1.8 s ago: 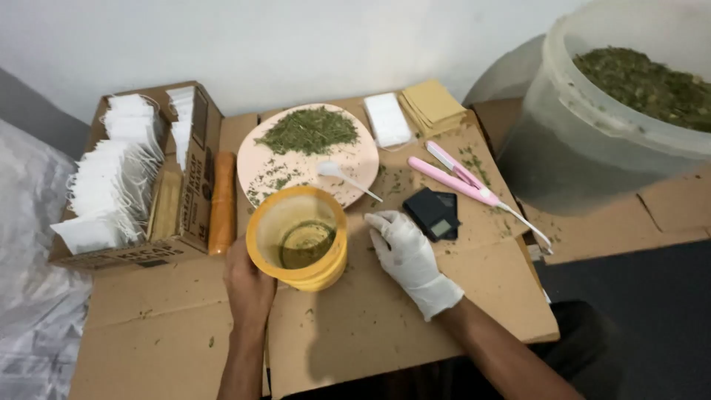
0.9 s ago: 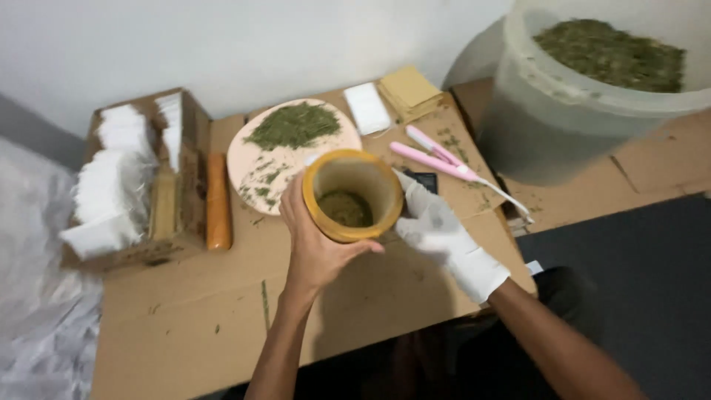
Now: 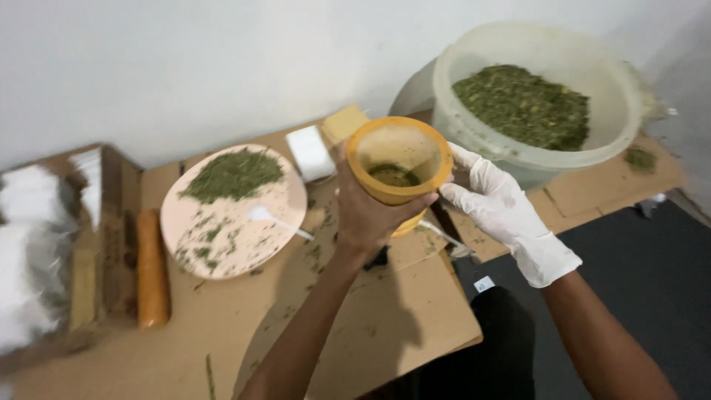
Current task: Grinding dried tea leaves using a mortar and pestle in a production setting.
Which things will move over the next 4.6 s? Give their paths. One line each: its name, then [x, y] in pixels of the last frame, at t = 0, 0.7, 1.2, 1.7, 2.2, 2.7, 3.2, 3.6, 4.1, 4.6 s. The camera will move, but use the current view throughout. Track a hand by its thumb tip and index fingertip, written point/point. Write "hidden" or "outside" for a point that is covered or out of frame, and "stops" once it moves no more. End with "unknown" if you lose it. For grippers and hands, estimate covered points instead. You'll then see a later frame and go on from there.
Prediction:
yellow wooden mortar: [398, 169] [433, 150] [424, 147] [422, 140] [421, 124] [423, 118] [425, 116] [426, 116] [423, 119] [417, 117]
left hand: [439, 199]/[353, 134] [468, 187]/[389, 116] [460, 185]/[381, 115] [460, 175]/[383, 108] [451, 163]/[386, 85] [453, 157]/[388, 78] [456, 153]/[391, 75] [460, 157]/[391, 80] stops
right hand: [421, 189]/[421, 136] [486, 167]/[481, 166] [487, 129]/[486, 120] [480, 79]/[480, 68] [472, 111]/[475, 108] [466, 136]/[463, 129] [452, 80]/[451, 58] [469, 116]/[476, 112] [478, 107]/[485, 96] [405, 123]/[394, 118]

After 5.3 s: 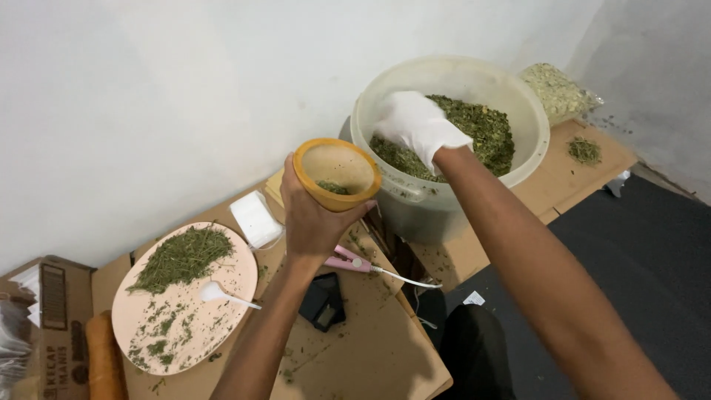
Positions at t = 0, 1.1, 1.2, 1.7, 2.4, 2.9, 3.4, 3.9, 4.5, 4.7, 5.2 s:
yellow wooden mortar: [336, 180] [337, 181] [337, 180] [335, 183] [329, 182] [331, 186] [335, 188] [335, 186] [298, 234] [265, 283] [220, 330]
left hand: [380, 198]/[295, 147] [382, 200]/[298, 148] [379, 200]/[295, 145] [379, 201]/[300, 150] [381, 201]/[309, 150] [383, 206]/[304, 158] [375, 204]/[307, 155] [374, 209]/[288, 162] [345, 244]/[255, 201] [317, 294]/[222, 246] [268, 360]/[168, 307]
right hand: [376, 128]/[375, 124] [322, 159]/[321, 148] [364, 133]/[363, 129] [404, 191]/[403, 191] [326, 202]/[324, 196] [316, 202]/[323, 201] [391, 161]/[402, 160] [411, 136]/[410, 137] [300, 221]/[292, 213] [289, 236]/[278, 197] [257, 285]/[248, 253]

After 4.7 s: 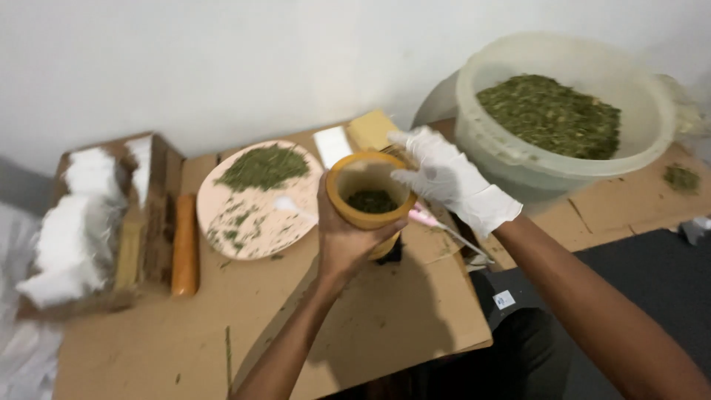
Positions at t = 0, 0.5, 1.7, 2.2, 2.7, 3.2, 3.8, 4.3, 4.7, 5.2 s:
yellow wooden mortar: [371, 199] [317, 232] [296, 277] [303, 286] stops
orange-brown wooden pestle: [184, 246] [184, 246] [184, 246] [184, 246] [184, 246] [184, 246] [183, 264] [194, 184] [310, 205] [285, 268]
left hand: [417, 220]/[333, 160] [350, 272]/[271, 204] [330, 311]/[257, 251] [247, 289]/[223, 245] [198, 293]/[205, 277] [171, 280]/[170, 260] [178, 283]/[178, 261] [191, 257]/[195, 228] [277, 249]/[286, 223] [275, 254]/[289, 231]
right hand: [385, 172]/[383, 133] [342, 210]/[339, 180] [297, 299]/[284, 275] [310, 245]/[304, 229] [198, 251]/[196, 237] [193, 271]/[206, 254] [183, 265]/[210, 272] [209, 260]/[231, 222] [282, 251]/[296, 206] [251, 226]/[266, 207]

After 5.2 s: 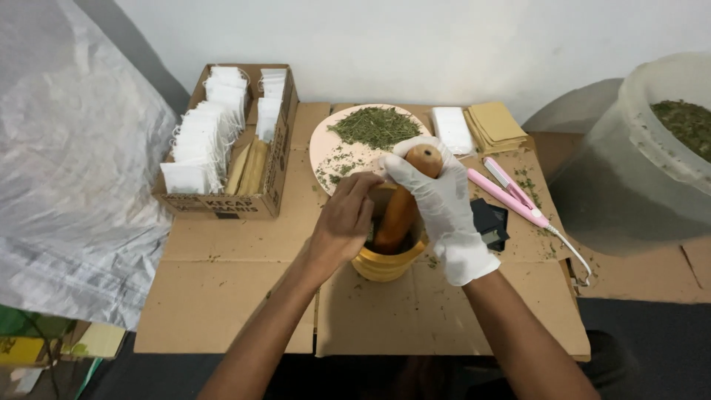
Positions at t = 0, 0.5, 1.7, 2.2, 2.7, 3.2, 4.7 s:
orange-brown wooden pestle: [404, 200] [408, 190] [410, 209] [409, 203] [411, 199] [418, 204] [395, 207]
left hand: [366, 197]/[383, 181] [413, 279]/[392, 183] [413, 283]/[388, 175] [415, 285]/[385, 178] [414, 281]/[385, 170] [408, 280]/[380, 168] [412, 274]/[395, 188]
right hand: [372, 157]/[388, 145] [455, 119]/[414, 161] [389, 156]/[388, 190] [384, 165]/[391, 171] [391, 170]/[391, 171] [386, 180]/[394, 186] [367, 177]/[368, 188]

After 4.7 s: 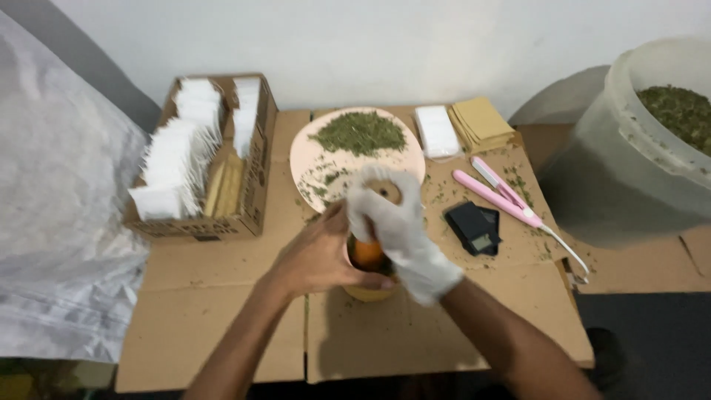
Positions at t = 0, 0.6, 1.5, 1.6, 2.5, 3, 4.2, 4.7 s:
orange-brown wooden pestle: [375, 224] [387, 220] [378, 234] [382, 228] [391, 217] [382, 218] [397, 222] [383, 217]
left hand: [398, 295]/[378, 201] [399, 293]/[360, 175] [401, 296]/[371, 181] [402, 290]/[367, 180] [398, 296]/[364, 184] [396, 293]/[364, 196] [396, 294]/[361, 182] [392, 288]/[359, 181]
right hand: [343, 196]/[345, 208] [357, 181]/[362, 187] [355, 184]/[361, 195] [349, 188]/[352, 205] [364, 175]/[367, 174] [355, 185]/[353, 192] [377, 170]/[383, 189] [379, 176]/[381, 201]

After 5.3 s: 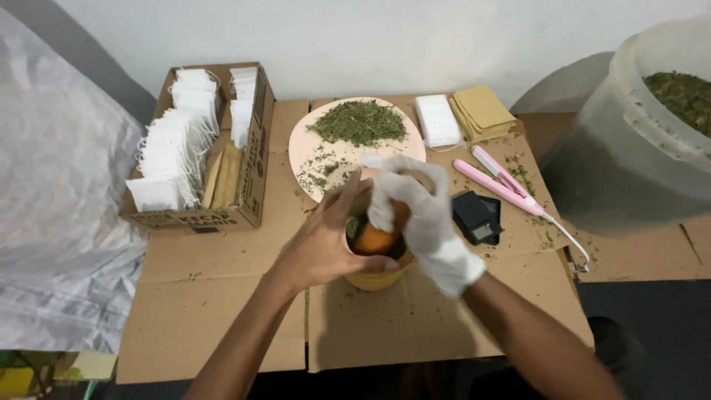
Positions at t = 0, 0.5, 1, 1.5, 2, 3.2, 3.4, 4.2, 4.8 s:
orange-brown wooden pestle: [391, 216] [397, 204] [386, 187] [375, 191] [400, 208] [363, 245] [397, 212] [391, 205] [394, 197]
left hand: [398, 277]/[359, 171] [395, 275]/[357, 171] [403, 278]/[358, 174] [400, 275]/[362, 182] [404, 277]/[359, 172] [373, 270]/[358, 169] [400, 280]/[362, 168] [397, 280]/[362, 173] [405, 278]/[361, 173]
right hand: [378, 180]/[375, 200] [367, 171]/[373, 183] [360, 125]/[364, 146] [343, 155]/[351, 168] [389, 171]/[394, 186] [352, 233]/[349, 229] [439, 158]/[421, 180] [378, 160]/[384, 167] [372, 153]/[373, 167]

